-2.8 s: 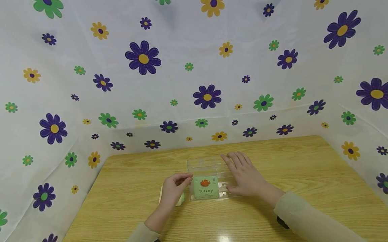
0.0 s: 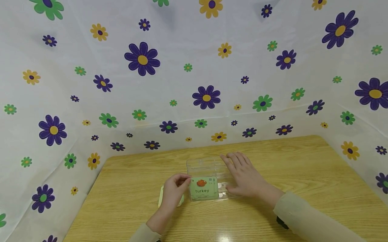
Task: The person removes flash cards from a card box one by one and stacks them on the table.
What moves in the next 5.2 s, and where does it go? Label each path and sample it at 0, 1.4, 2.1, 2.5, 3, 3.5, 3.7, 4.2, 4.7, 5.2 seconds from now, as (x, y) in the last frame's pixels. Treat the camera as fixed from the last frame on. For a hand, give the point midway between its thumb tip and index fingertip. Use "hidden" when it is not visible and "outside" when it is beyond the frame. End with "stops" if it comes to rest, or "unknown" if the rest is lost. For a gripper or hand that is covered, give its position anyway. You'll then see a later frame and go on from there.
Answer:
green turkey flash card: (202, 188) (201, 184) (199, 182) (197, 183) (196, 183) (194, 183) (192, 184) (189, 184) (187, 184) (183, 186)
left hand: (185, 176) (184, 172) (182, 171) (180, 171) (178, 171) (176, 171) (175, 171) (172, 172) (170, 172) (166, 173)

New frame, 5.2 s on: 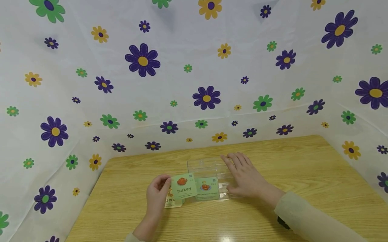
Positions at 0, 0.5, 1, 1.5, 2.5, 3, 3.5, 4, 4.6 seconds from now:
green turkey flash card: (184, 186) (180, 187) (176, 188) (171, 189) (169, 192) (170, 194) stops
left hand: (167, 174) (164, 175) (159, 175) (155, 177) stops

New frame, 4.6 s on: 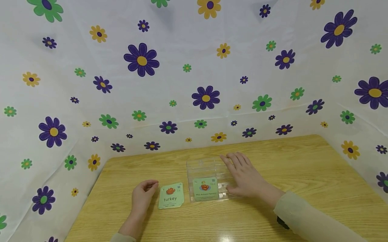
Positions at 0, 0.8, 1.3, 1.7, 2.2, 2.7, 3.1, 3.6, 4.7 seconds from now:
left hand: (154, 179) (155, 178) (158, 178) (161, 178) (164, 179) (168, 179) (170, 179) (173, 180) (180, 179)

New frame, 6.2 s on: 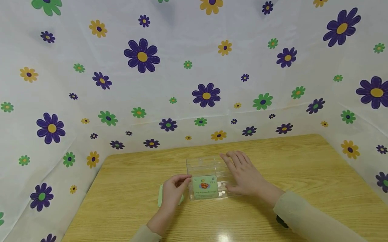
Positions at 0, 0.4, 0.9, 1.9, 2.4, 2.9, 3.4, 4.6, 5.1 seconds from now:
green Mid-Autumn Festival flash card: (205, 187) (205, 187) (205, 187) (204, 187) (203, 186) (202, 186) (201, 184) (198, 182) (195, 181)
left hand: (185, 175) (186, 175) (188, 176) (187, 174) (186, 173) (185, 173) (184, 171) (180, 169) (178, 169)

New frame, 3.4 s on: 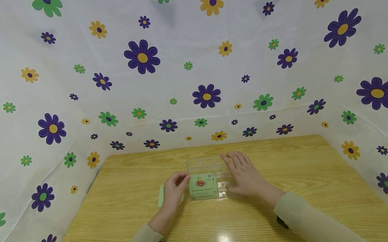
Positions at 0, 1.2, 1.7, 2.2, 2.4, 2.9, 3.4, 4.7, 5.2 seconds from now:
green Mid-Autumn Festival flash card: (201, 185) (199, 183) (195, 182) (191, 181) (190, 181) (186, 181) (183, 183) (176, 185) (172, 187)
left hand: (184, 172) (181, 170) (178, 170) (174, 170) (172, 169) (168, 170) (165, 171) (158, 173) (156, 174)

